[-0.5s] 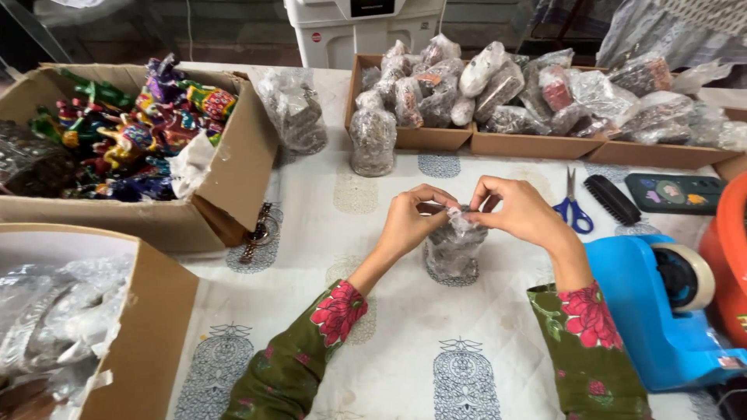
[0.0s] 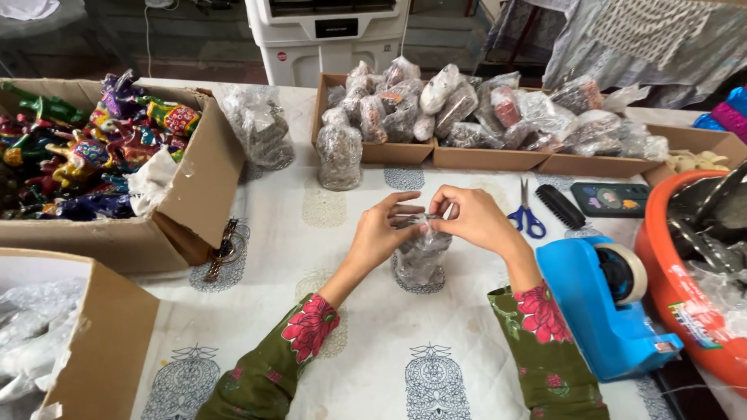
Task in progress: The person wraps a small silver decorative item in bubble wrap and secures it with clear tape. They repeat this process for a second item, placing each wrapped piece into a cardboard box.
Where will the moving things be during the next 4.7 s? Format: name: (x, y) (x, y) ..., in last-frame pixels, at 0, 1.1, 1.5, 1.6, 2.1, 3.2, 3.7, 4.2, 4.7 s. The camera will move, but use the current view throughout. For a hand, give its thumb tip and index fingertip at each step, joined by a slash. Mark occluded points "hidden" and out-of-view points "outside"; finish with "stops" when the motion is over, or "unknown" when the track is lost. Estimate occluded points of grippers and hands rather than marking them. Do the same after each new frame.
left hand: (426, 230)/(420, 198) (419, 222)/(399, 194) (418, 224)/(409, 200) (418, 223)/(405, 203) (418, 225)/(408, 202) (416, 233)/(417, 218) (414, 231)/(411, 223) (422, 234)/(419, 226) (420, 242)/(416, 231)
right hand: (433, 225)/(436, 213) (427, 229)/(428, 215) (426, 229)/(428, 216) (426, 228)/(429, 216) (430, 229)/(429, 214) (430, 230)/(431, 217) (429, 231)/(430, 217) (584, 247)/(579, 226) (650, 319)/(658, 316)

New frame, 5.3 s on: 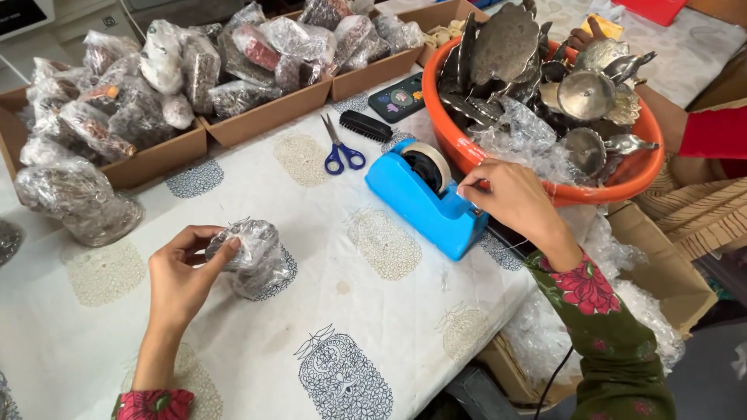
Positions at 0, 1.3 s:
right hand: (465, 192)/(468, 186) (490, 211)/(514, 208)

